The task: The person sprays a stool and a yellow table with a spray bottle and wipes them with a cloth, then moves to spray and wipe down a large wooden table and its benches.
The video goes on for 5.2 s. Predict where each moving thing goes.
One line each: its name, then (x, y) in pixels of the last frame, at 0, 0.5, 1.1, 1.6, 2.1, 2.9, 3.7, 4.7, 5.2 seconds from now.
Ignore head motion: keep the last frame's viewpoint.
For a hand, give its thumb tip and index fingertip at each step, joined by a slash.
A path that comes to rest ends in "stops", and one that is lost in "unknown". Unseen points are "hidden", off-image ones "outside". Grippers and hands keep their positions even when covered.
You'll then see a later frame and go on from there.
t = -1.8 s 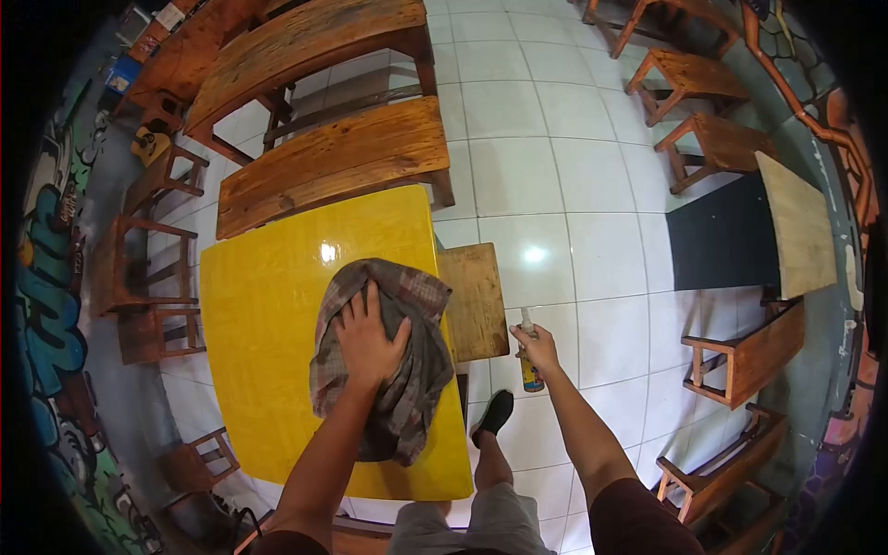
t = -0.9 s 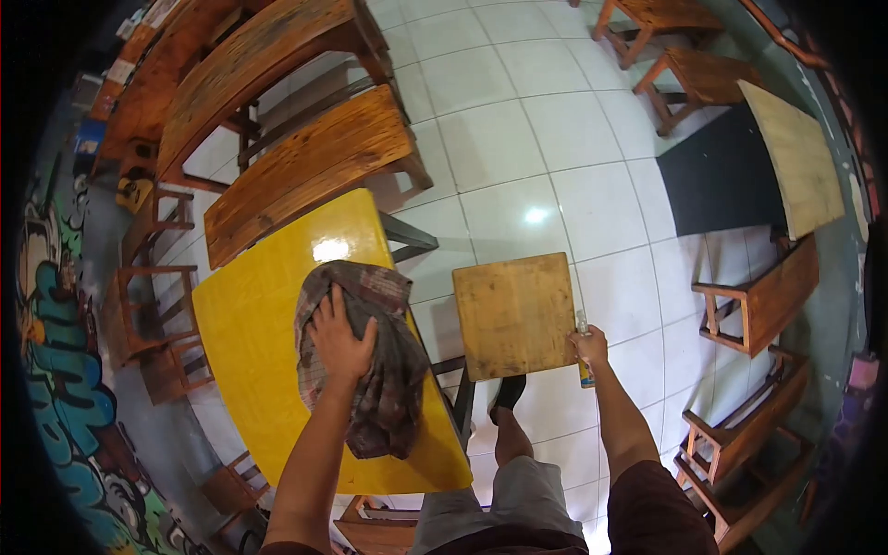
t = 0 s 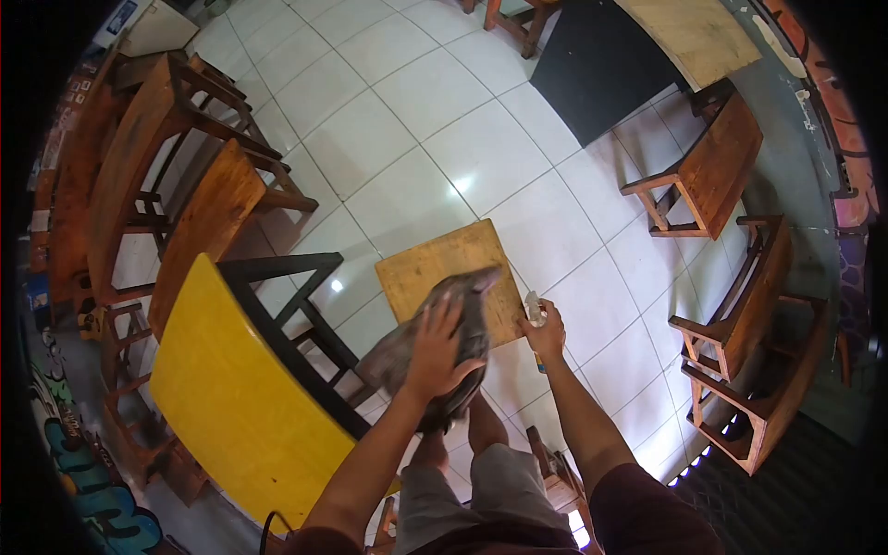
grey-brown plaid cloth: (437, 347) (433, 302) (460, 288) (470, 285) (438, 312) (368, 499) outside outside (196, 532)
yellow spray bottle with white nozzle: (537, 330) (536, 328) (536, 332) (539, 334) (503, 329) (495, 359) outside (190, 547) outside
square-topped wooden stool: (447, 289) (457, 291) (450, 301) (443, 296) (411, 302) (339, 345) stops
left hand: (485, 360)/(470, 312) (435, 315)/(407, 265) (461, 305)/(460, 250) (478, 297)/(478, 246) (470, 379)/(457, 361) (320, 512)/(334, 486) outside outside (177, 530)/(178, 509)
right hand: (522, 315)/(540, 298) (516, 324)/(531, 308) (522, 325)/(529, 306) (520, 324)/(529, 305) (489, 325)/(493, 302) (467, 362)/(465, 330) outside (165, 539)/(156, 513) outside

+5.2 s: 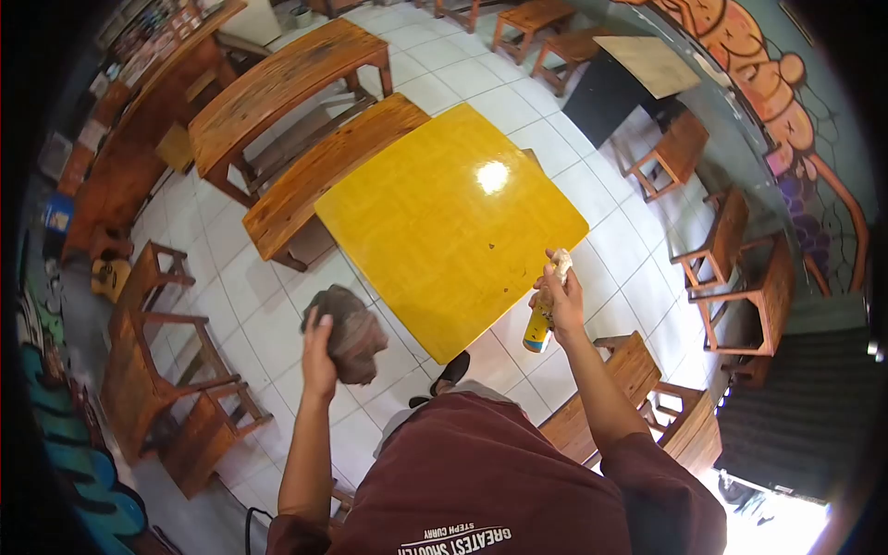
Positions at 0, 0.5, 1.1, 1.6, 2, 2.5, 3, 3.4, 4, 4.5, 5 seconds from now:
grey-brown plaid cloth: (347, 333) (452, 265) (491, 210) (457, 306) (396, 204) (413, 230) (453, 393) (431, 321) (388, 386) (391, 405) (372, 362)
yellow spray bottle with white nozzle: (545, 305) (551, 340) (495, 322) (488, 399) (503, 383) (511, 401) (492, 429) (443, 389) (407, 417) (385, 429) (360, 393)
left hand: (321, 318)/(324, 304) (441, 302)/(457, 277) (488, 214)/(498, 193) (446, 323)/(478, 329) (395, 221)/(398, 201) (439, 253)/(415, 227) (480, 374)/(486, 369) (476, 303)/(465, 312) (423, 375)/(419, 380) (376, 331)/(377, 333) (399, 279)/(401, 285)
right hand: (547, 267)/(546, 255) (564, 313)/(571, 301) (512, 305)/(514, 306) (511, 387)/(515, 386) (511, 362)/(509, 362) (512, 380)/(512, 372) (498, 407)/(506, 402) (441, 369)/(468, 365) (398, 402)/(426, 392) (382, 414)/(401, 409) (362, 380)/(379, 381)

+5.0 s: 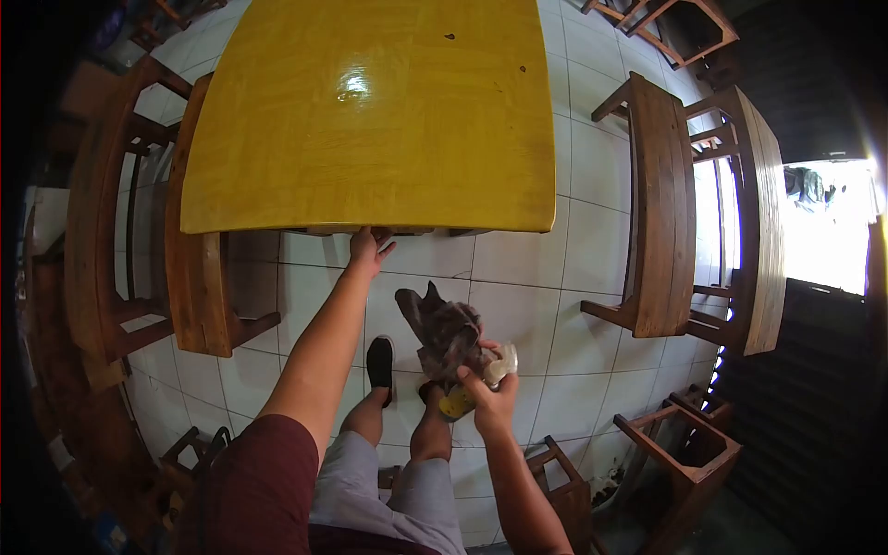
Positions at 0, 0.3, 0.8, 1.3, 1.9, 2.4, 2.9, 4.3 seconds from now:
grey-brown plaid cloth: (447, 333) (431, 366) (393, 392) (402, 376) (411, 385) (425, 397) (391, 353) (298, 397)
yellow spray bottle with white nozzle: (476, 386) (456, 415) (429, 433) (507, 413) (518, 431) (466, 445) (548, 411) (478, 400)
square-topped wooden stool: (372, 230) (372, 252) (378, 303) stops
left hand: (367, 215)/(376, 220) (368, 267)/(371, 276) (375, 390)/(375, 364) (340, 339)/(325, 358) (346, 361)/(342, 363) (417, 417)/(409, 396) (263, 355)/(289, 342) (282, 405)/(289, 368)
right hand: (461, 369)/(480, 346) (439, 400)/(458, 375) (403, 429)/(412, 398) (490, 394)/(513, 372) (503, 416)/(530, 386) (437, 440)/(455, 410) (545, 385)/(573, 363) (466, 369)/(468, 355)

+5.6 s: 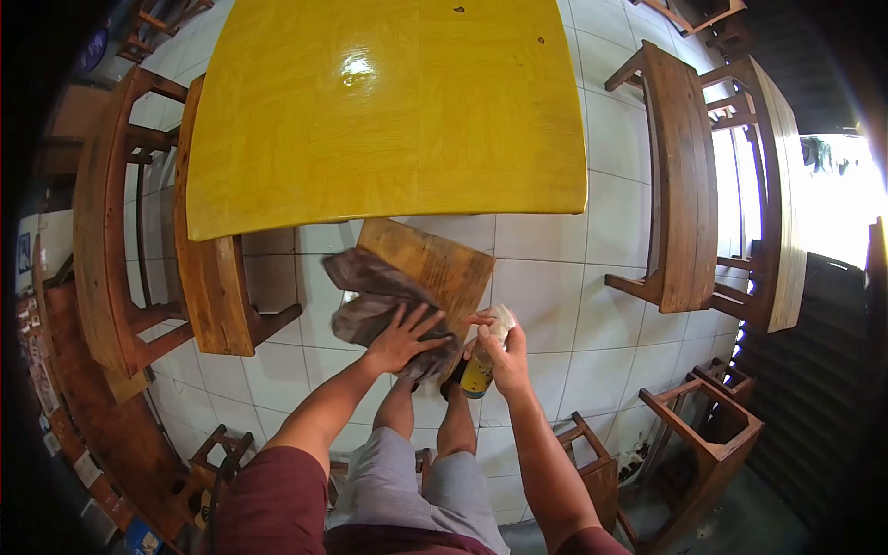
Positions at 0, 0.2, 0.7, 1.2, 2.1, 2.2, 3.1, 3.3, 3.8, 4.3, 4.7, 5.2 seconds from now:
grey-brown plaid cloth: (388, 312) (426, 284) (384, 306) (410, 300) (426, 302) (415, 297) (387, 251) (350, 269) (503, 422) (690, 481) (770, 482) (806, 443)
yellow spray bottle with white nozzle: (486, 354) (501, 367) (497, 371) (506, 383) (503, 376) (498, 373) (473, 321) (473, 376) (572, 521) outside (694, 540) (748, 496)
square-topped wooden stool: (420, 284) (411, 291) (415, 297) (401, 286) (410, 286) (412, 284) (416, 241) (407, 249) stops
left hand: (412, 353)/(447, 335) (453, 317)/(491, 280) (410, 368)/(424, 321) (424, 323)/(439, 272) (444, 344)/(447, 292) (413, 338)/(401, 284) (326, 249)/(327, 250) (301, 325)/(297, 312) (408, 390)/(458, 364) (728, 451)/(743, 423) (778, 476)/(783, 465) (822, 435)/(826, 396)
right hand: (481, 326)/(482, 317) (503, 338)/(502, 327) (493, 344)/(489, 343) (503, 357)/(502, 347) (497, 344)/(500, 339) (488, 340)/(494, 337) (450, 290)/(469, 274) (453, 349)/(471, 328) (562, 516)/(575, 486) outside/(676, 538) (716, 528)/(720, 512) (764, 483)/(768, 465)

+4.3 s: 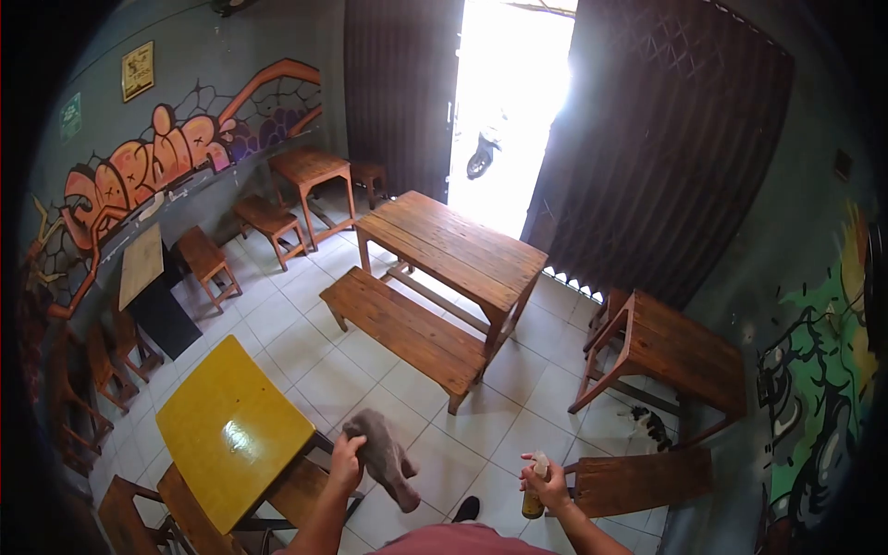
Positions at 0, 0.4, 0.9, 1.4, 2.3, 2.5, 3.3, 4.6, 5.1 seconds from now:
grey-brown plaid cloth: (382, 455) (452, 395) (422, 371) (474, 294) (508, 240) (490, 216) (474, 281) (491, 287) (520, 275)
yellow spray bottle with white nozzle: (536, 486) (563, 436) (528, 389) (559, 341) (597, 274) (593, 245) (571, 216) (506, 214) (505, 232)
left hand: (358, 437)/(361, 425) (429, 397)/(429, 390) (424, 355)/(417, 345) (478, 287)/(477, 277) (495, 230)/(491, 226) (509, 210)/(503, 208) (501, 292)/(488, 284) (505, 284)/(485, 281) (536, 259)/(519, 263)
right hand: (525, 469)/(525, 458) (557, 416)/(555, 407) (519, 374)/(515, 366) (557, 324)/(556, 321) (594, 259)/(591, 258) (591, 233)/(587, 233) (561, 210)/(558, 211) (497, 211)/(496, 218) (496, 226)/(493, 235)

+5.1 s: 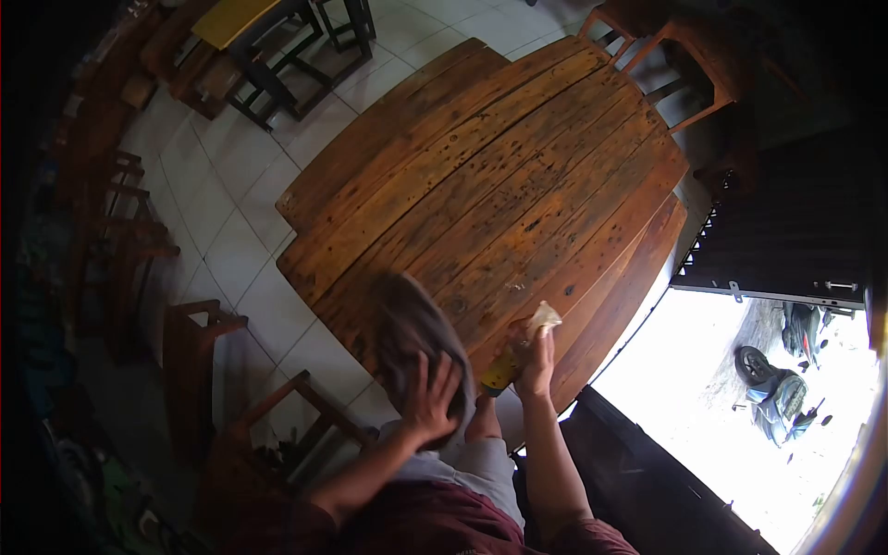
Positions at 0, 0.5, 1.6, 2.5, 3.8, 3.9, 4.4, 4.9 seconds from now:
grey-brown plaid cloth: (419, 354) (382, 214) (539, 231) (412, 176) (530, 270) (560, 267) (596, 106) (605, 99)
yellow spray bottle with white nozzle: (519, 350) (528, 364) (652, 323) (601, 208) (677, 307) (677, 324) (690, 229) (690, 235)
left hand: (455, 407)/(449, 364) (413, 209)/(385, 161) (565, 254)/(561, 205) (418, 174)/(402, 131) (534, 338)/(549, 281) (567, 304)/(583, 246) (610, 116)/(621, 80) (630, 124)/(632, 87)
right hand: (543, 328)/(526, 316) (549, 342)/(540, 328) (669, 302)/(654, 294) (609, 188)/(590, 187) (685, 286)/(667, 273) (688, 308)/(674, 293) (700, 215)/(682, 211) (706, 218)/(689, 215)

